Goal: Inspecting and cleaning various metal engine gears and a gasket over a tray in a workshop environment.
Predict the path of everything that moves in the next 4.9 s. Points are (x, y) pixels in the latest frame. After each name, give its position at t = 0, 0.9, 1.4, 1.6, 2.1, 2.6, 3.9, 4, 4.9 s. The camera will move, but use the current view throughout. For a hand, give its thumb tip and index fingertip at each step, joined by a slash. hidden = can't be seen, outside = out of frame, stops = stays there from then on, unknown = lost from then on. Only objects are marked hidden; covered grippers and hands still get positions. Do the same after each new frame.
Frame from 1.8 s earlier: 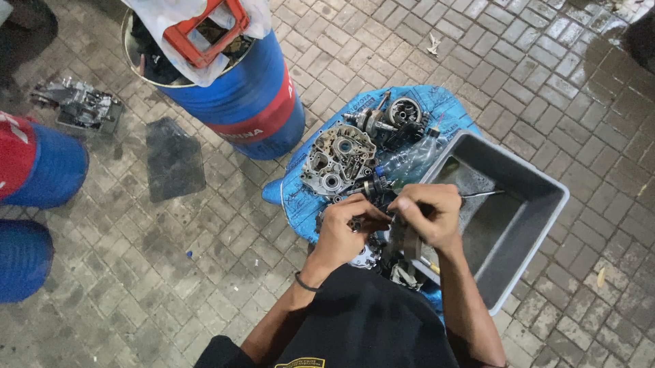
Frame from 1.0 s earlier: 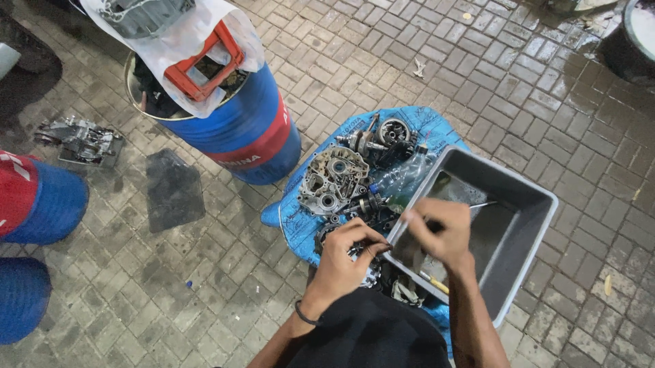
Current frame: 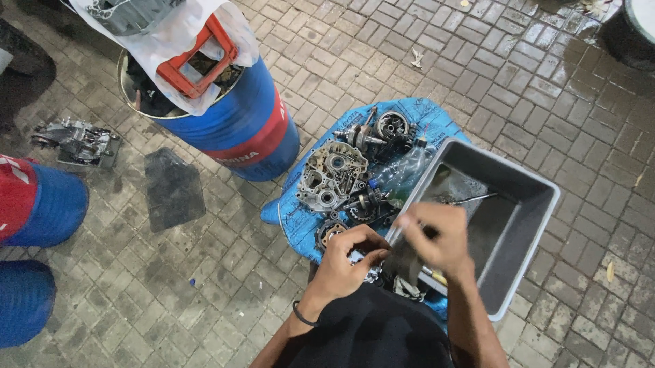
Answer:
wooden wire brush: (411, 254) (448, 280) (446, 246) (431, 272) (443, 259) (422, 270) (420, 284) (421, 255) (412, 286)
small metal bolt: (389, 251) (411, 257) (407, 254) (406, 255) (402, 255) (403, 251) (397, 258) (394, 250) (392, 263)
left hand: (388, 247)/(388, 247) (407, 255)/(403, 250) (404, 249)/(404, 247) (405, 252)/(404, 249) (401, 252)/(399, 249) (399, 244)/(396, 250) (399, 252)/(401, 257) (398, 250)/(397, 262) (388, 256)/(390, 248)
right hand: (396, 217)/(402, 231) (442, 247)/(431, 259) (446, 209)/(441, 230) (421, 240)/(422, 258) (430, 231)/(436, 248) (409, 237)/(416, 257) (398, 251)/(409, 270) (408, 221)/(420, 239) (399, 264)/(401, 269)

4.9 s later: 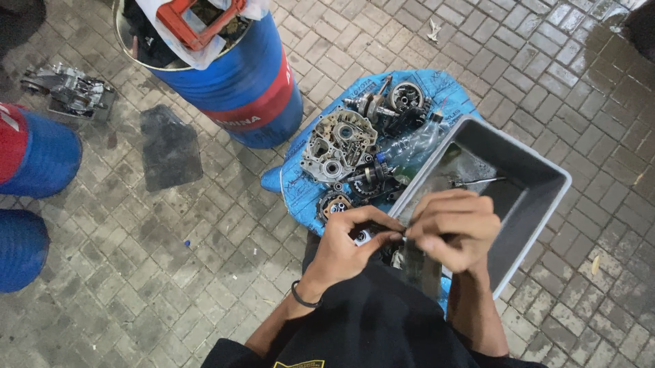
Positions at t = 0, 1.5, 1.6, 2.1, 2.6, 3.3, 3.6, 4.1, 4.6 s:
wooden wire brush: (426, 261) (430, 255) (430, 226) (433, 248) (433, 218) (438, 218) (429, 225) (432, 259) (441, 227)
small metal bolt: (403, 236) (408, 231) (399, 228) (402, 228) (397, 222) (395, 228) (396, 227) (403, 231) (402, 224)
left hand: (400, 230)/(402, 221) (403, 229)/(404, 221) (395, 225)/(399, 220) (401, 227)/(402, 202) (394, 218)/(397, 192) (393, 225)/(392, 200) (396, 225)/(398, 194) (402, 231)/(403, 205) (403, 227)/(405, 229)
right hand: (416, 237)/(414, 243) (420, 227)/(422, 241) (420, 188)/(428, 209) (419, 211)/(415, 228) (427, 177)/(436, 202) (428, 185)/(430, 198) (413, 200)/(420, 196) (413, 239)/(416, 241) (434, 196)/(430, 201)

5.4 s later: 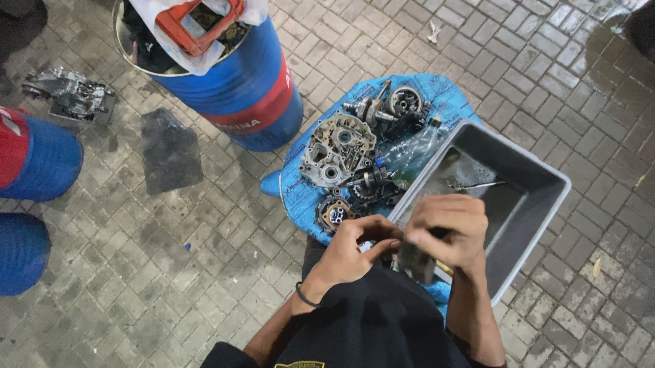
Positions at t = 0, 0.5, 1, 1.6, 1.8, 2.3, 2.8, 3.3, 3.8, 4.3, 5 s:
wooden wire brush: (420, 254) (431, 252) (420, 228) (425, 248) (423, 237) (420, 278) (448, 252) (416, 268) (401, 215) (414, 202) (415, 211)
small metal bolt: (399, 241) (396, 233) (395, 228) (390, 224) (388, 244) (395, 268) (395, 284) (395, 248) (354, 175) (347, 162) hidden
left hand: (401, 240)/(404, 239) (394, 230)/(398, 233) (394, 226)/(398, 229) (392, 226)/(391, 226) (386, 242)/(388, 244) (397, 267)/(398, 266) (397, 283)/(398, 282) (390, 248)/(390, 240) (353, 176)/(355, 172) (346, 161)/(350, 159) (355, 233)/(355, 228)
right hand: (400, 230)/(409, 238) (407, 224)/(418, 232) (403, 196)/(410, 207) (405, 216)/(411, 232) (408, 205)/(414, 219) (399, 246)/(414, 261) (437, 223)/(445, 234) (396, 247)/(392, 237) (394, 180)/(384, 202) (437, 163)/(404, 181) (429, 173)/(423, 184)

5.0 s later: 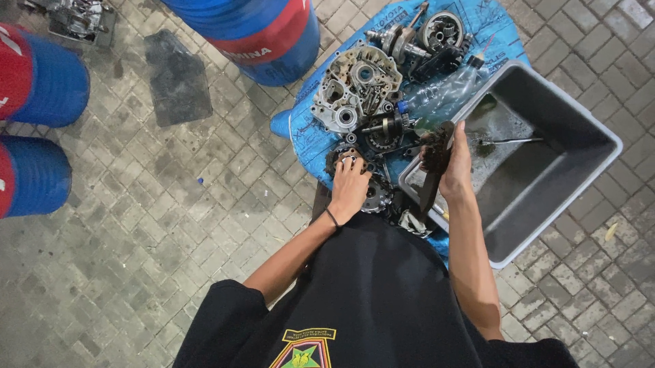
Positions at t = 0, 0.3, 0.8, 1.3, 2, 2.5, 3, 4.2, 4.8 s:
wooden wire brush: (435, 166) (438, 170) (436, 187) (435, 212) (437, 231) (447, 242) (435, 271) (456, 195) (467, 190)
small metal bolt: hidden hidden (350, 164) (373, 192) (386, 224) (398, 248) (398, 235) (357, 137) hidden
left hand: (366, 183)/(367, 177) (361, 183)/(358, 182) (365, 180)/(361, 180) (373, 193)/(371, 189) (384, 224)/(389, 221) (397, 246)/(400, 247) (398, 233)/(402, 235) (364, 144)/(359, 138) (376, 155)/(377, 151)
right hand: (459, 124)/(448, 136) (466, 129)/(428, 141) (467, 150)/(428, 159) (453, 177)/(442, 169) (440, 210)/(428, 217) (449, 220)/(445, 226) (425, 260)/(424, 259) (457, 171)/(454, 187) (470, 165)/(467, 182)

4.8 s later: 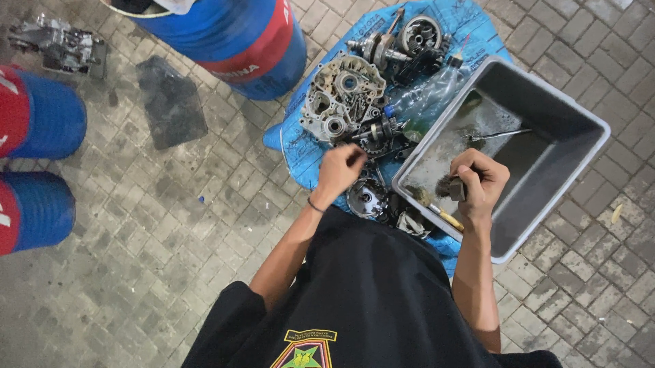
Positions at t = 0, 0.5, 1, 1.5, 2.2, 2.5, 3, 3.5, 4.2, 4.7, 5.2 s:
wooden wire brush: (454, 188) (439, 195) (436, 202) (428, 206) (423, 207) (400, 210) (413, 210) (430, 216) (431, 239) (455, 219) (428, 228)
long metal bolt: hidden hidden (358, 184) (368, 194) (319, 170) (338, 180) (371, 199) (396, 224) (398, 227) (390, 239) (391, 232)
left hand: (366, 161)/(366, 157) (356, 196)/(357, 192) (359, 188)/(355, 185) (370, 189)/(370, 185) (318, 174)/(315, 169) (338, 181)/(334, 176) (368, 197)/(369, 194) (389, 211)/(401, 215) (365, 242)/(401, 228) (382, 224)/(391, 238) (387, 226)/(393, 233)
right hand: (454, 164)/(454, 180) (433, 173)/(437, 188) (432, 180)/(437, 196) (419, 186)/(426, 201) (418, 186)/(420, 196) (397, 196)/(392, 201) (400, 189)/(398, 191) (418, 220)/(404, 222) (411, 260)/(399, 260) (455, 219)/(445, 226) (425, 211)/(413, 220)

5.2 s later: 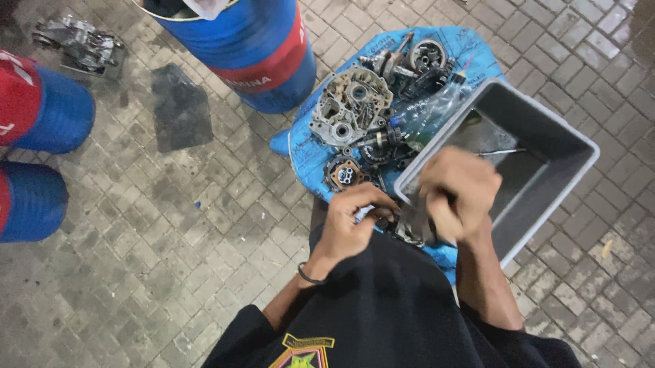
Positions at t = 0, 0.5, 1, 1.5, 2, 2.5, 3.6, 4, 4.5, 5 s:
wooden wire brush: (434, 202) (439, 216) (436, 191) (422, 214) (433, 210) (421, 200) (363, 135) (401, 110) (349, 133) (334, 162)
long metal bolt: (396, 214) (397, 199) (399, 197) (400, 201) (407, 204) (396, 192) (346, 138) (348, 144) (333, 148) (320, 153)
left hand: (392, 208)/(398, 214) (389, 194)/(396, 198) (391, 195)/(395, 197) (399, 196)/(403, 201) (352, 245)/(365, 302) (265, 232)/(285, 256) (343, 133)/(347, 136) (341, 136)/(345, 139) (332, 138)/(337, 139) (311, 151)/(319, 152)
right hand: (432, 186)/(420, 195) (438, 201)/(429, 202) (431, 179)/(424, 176) (404, 194)/(405, 199) (420, 188)/(425, 195) (406, 177)/(412, 185) (369, 107)/(370, 109) (407, 83)/(411, 80) (341, 130)/(331, 131) (327, 148)/(334, 171)

